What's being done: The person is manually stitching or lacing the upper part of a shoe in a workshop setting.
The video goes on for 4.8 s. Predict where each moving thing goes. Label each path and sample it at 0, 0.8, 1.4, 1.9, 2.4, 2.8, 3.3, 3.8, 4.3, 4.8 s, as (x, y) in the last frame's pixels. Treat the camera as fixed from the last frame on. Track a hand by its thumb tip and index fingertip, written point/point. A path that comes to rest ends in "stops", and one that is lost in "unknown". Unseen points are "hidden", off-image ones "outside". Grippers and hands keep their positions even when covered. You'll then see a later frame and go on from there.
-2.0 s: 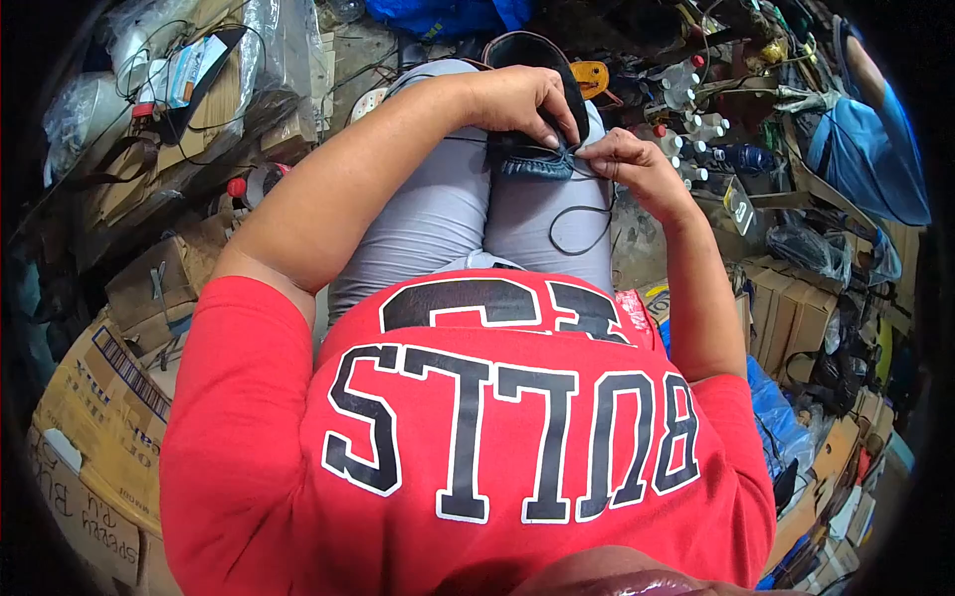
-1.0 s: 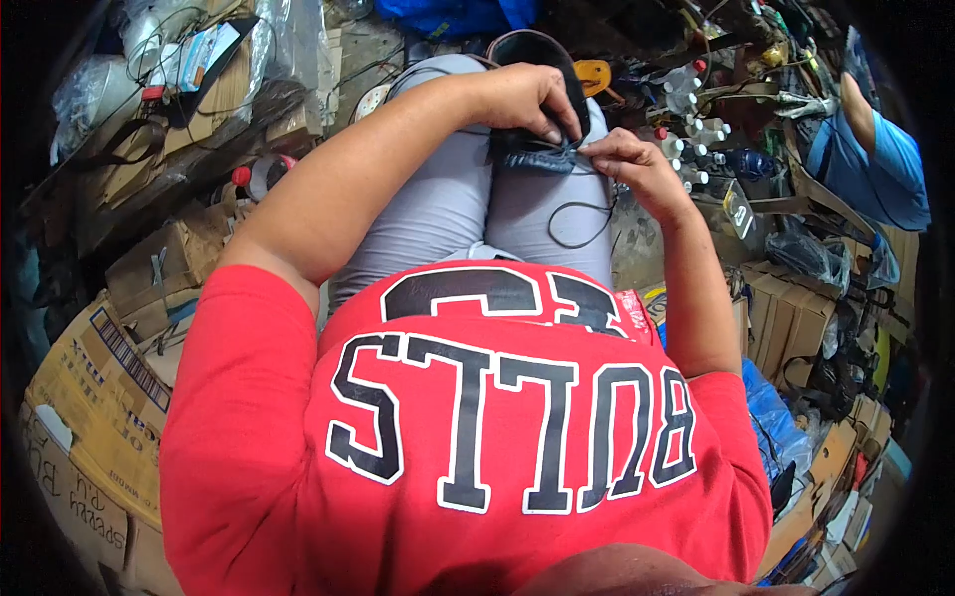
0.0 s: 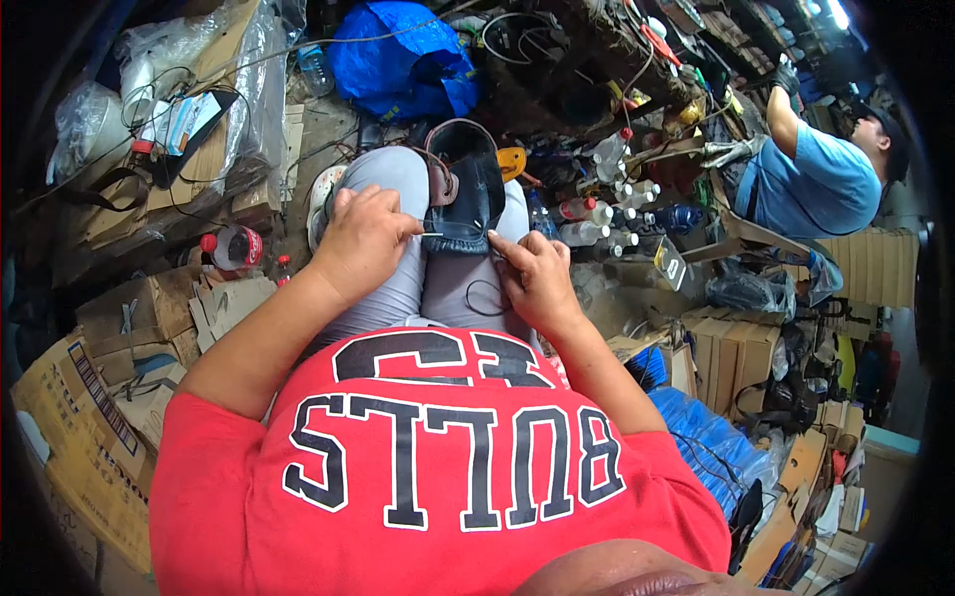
needle with black thread: (430, 234) (473, 221) (475, 228) (482, 227) (487, 225) (491, 230) (525, 256) (543, 212) (543, 225) (527, 205)
left hand: (403, 234)/(414, 233) (443, 225)/(462, 215) (441, 222)/(460, 220) (461, 222)/(474, 220) (464, 230)/(464, 218) (464, 225)/(464, 223) (466, 223)/(471, 220) (462, 227)/(465, 224) (365, 212)/(380, 206) (476, 306)/(467, 309)
right hand: (506, 269)/(492, 241) (520, 267)/(499, 240) (532, 249)/(500, 232) (516, 247)/(495, 228) (499, 237)/(493, 221) (498, 238)/(500, 234) (529, 264)/(530, 261) (556, 213)/(556, 203) (559, 238)/(553, 235) (557, 233)/(543, 237)

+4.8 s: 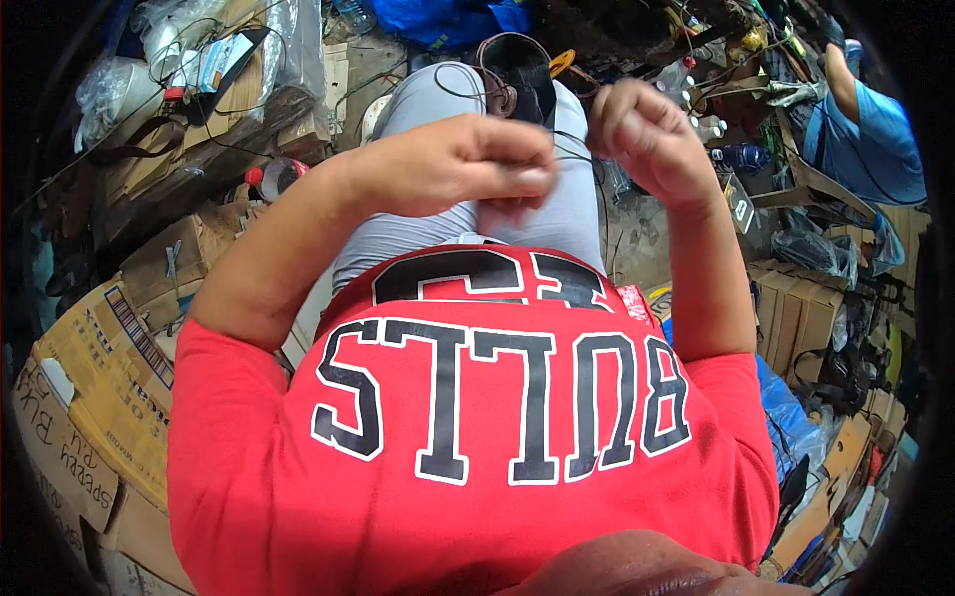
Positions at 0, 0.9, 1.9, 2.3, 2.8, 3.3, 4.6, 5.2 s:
needle with black thread: (591, 97) (583, 122) (558, 143) (559, 139) (648, 196) hidden (558, 153) (565, 148)
left hand: (538, 198)/(528, 205) (535, 122)/(547, 102) (526, 140)/(548, 140) (528, 126)/(536, 105) outside/(462, 42) (363, 9)/(373, 17) (558, 136)/(556, 121) (545, 134)/(565, 133)
right hand: (626, 127)/(610, 133) (597, 133)/(593, 123) (587, 153)/(563, 145) (567, 145)/(568, 145) (660, 197)/(657, 201) (711, 165)/(712, 148) (558, 159)/(569, 169) (592, 171)/(581, 155)

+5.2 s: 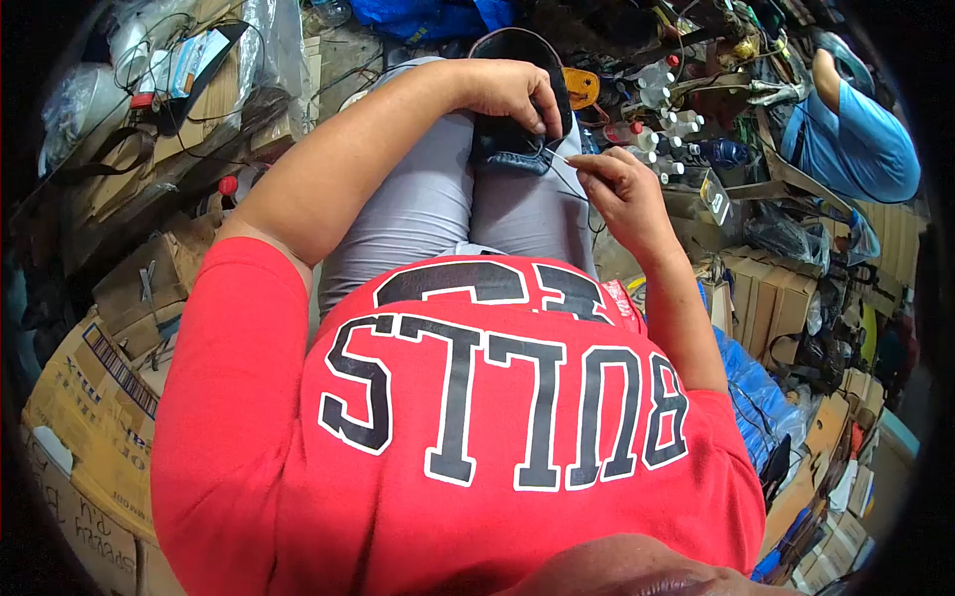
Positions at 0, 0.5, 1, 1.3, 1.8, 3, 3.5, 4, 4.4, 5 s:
needle with black thread: (558, 155) (555, 152) (564, 151) (553, 145) (499, 134) (526, 144) (529, 144) (535, 147) (537, 154) (587, 178)
left hand: (537, 140)/(556, 138) (532, 138)/(556, 138) (539, 148)/(567, 143) (533, 145)/(558, 138) (480, 145)/(500, 138) (493, 133)/(512, 134) (499, 136)/(516, 135) (502, 145)/(510, 132) (518, 157)/(518, 147) (502, 146)/(505, 144)
right hand: (585, 178)/(574, 162) (580, 174)/(568, 159) (584, 168)/(571, 154) (563, 163)/(554, 148) (569, 180)/(553, 160) (572, 164)/(553, 149) (578, 168)/(549, 150) (555, 162)/(547, 142) (544, 158)/(542, 152) (592, 179)/(594, 177)

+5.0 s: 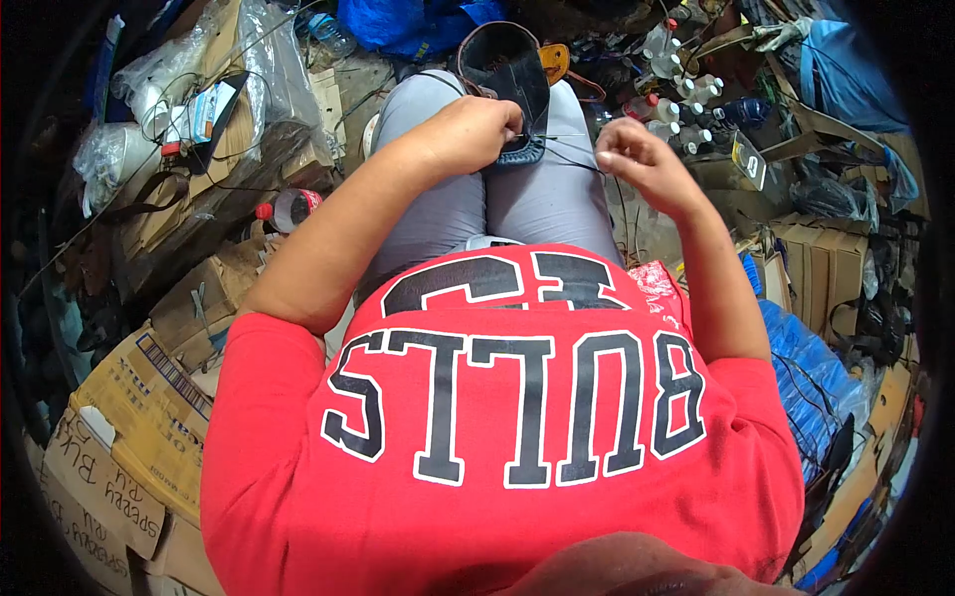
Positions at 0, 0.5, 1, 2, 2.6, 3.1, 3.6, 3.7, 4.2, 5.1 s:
needle with black thread: (592, 152) (557, 125) (623, 97) (599, 136) (563, 102) (547, 134) (540, 140) (539, 135) (543, 130) (543, 127)
left hand: (501, 135)/(506, 133) (505, 135)/(507, 129) (348, 100)/(347, 102) (440, 102)/(456, 64) (528, 132)/(534, 122) (527, 132)/(537, 124) (511, 140)/(537, 131) (512, 137)/(536, 126) (501, 126)/(506, 97) (311, 42)/(328, 62)
right hand: (596, 152)/(600, 150) (568, 133)/(568, 128) (632, 102)/(626, 102) (638, 177)/(628, 162) (589, 130)/(567, 105) (568, 140)/(560, 130) (568, 145)/(552, 141) (559, 141)/(544, 139) (558, 138)/(561, 138) (688, 195)/(678, 193)

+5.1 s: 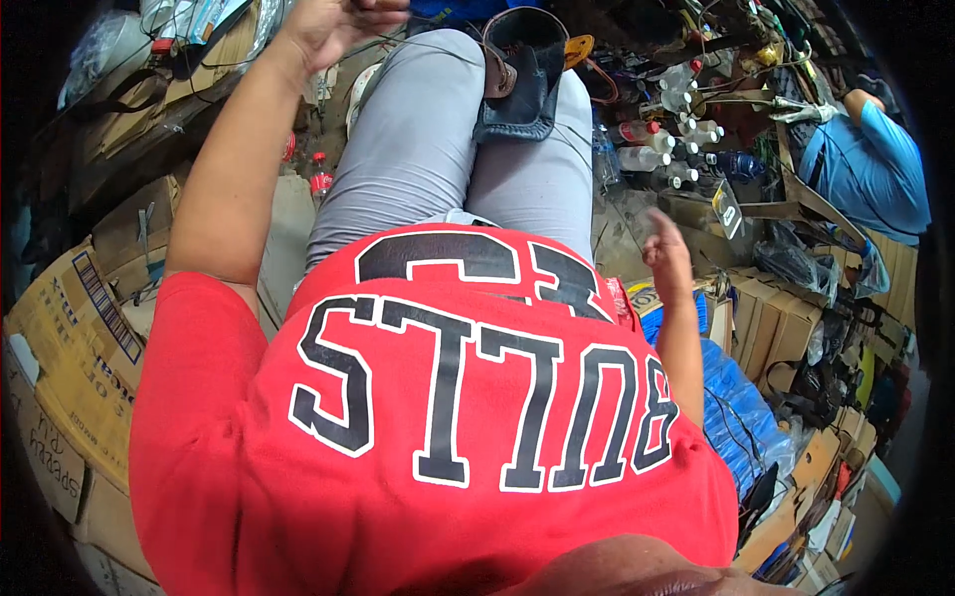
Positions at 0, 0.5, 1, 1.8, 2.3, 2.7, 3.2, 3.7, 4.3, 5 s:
needle with black thread: (549, 121) (549, 119) (581, 125) (556, 122) (541, 70) (507, 110) (525, 114) (529, 114) (541, 114) (575, 126)
left hand: outside (547, 104)/(552, 77) (544, 108)/(543, 98) (531, 117)/(550, 111) (512, 69)/(542, 64) (484, 100)/(501, 96) (496, 105)/(512, 102) (499, 107)/(514, 104) (507, 114)/(517, 101) (505, 105)/(504, 102)
right hand: (663, 224)/(653, 218) (553, 128)/(564, 126) (597, 152)/(590, 140) (580, 139)/(564, 122) (566, 139)/(558, 121) (561, 158)/(547, 127) (585, 139)/(556, 121) (587, 142)/(554, 119) (560, 133)/(551, 115) (569, 136)/(574, 136)

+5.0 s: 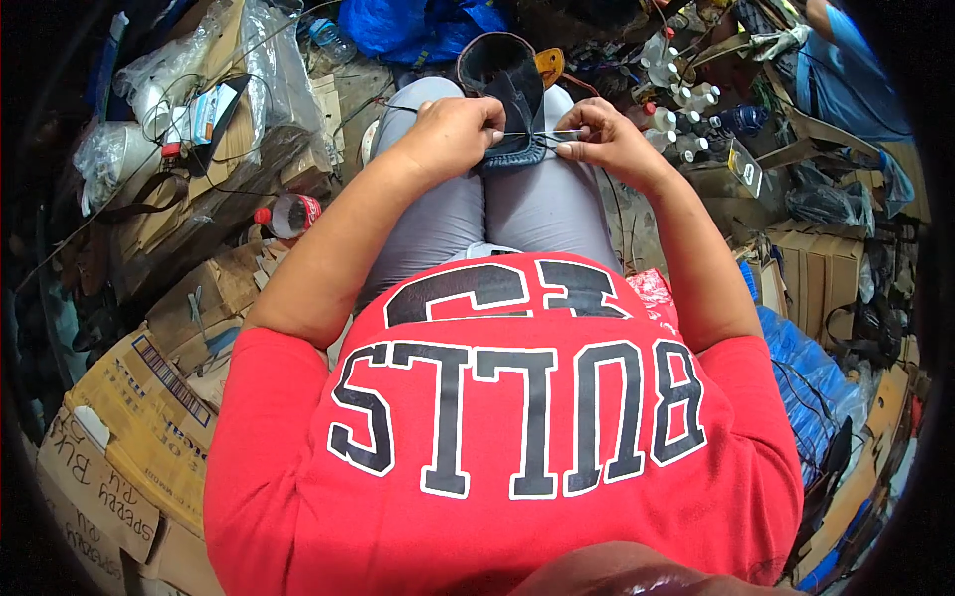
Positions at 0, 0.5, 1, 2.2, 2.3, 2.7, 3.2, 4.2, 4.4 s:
needle with black thread: (566, 133) (580, 94) (560, 128) (589, 139) (552, 118) (537, 132) (534, 140) (657, 190) hidden
left hand: (496, 132)/(494, 129) (505, 139)/(510, 135) (447, 141)/(460, 138) (456, 118)/(469, 80) (511, 124)/(521, 92) (519, 128)/(518, 116) (503, 141)/(526, 132) (318, 69)/(310, 109) (300, 69)/(315, 95)
right hand: (563, 143)/(568, 142) (595, 98)/(600, 92) (589, 137)/(584, 136) (614, 154)/(607, 141) (576, 129)/(566, 117) (555, 138)/(545, 130) (565, 144)/(543, 142) (655, 194)/(674, 202) (676, 186)/(668, 183)

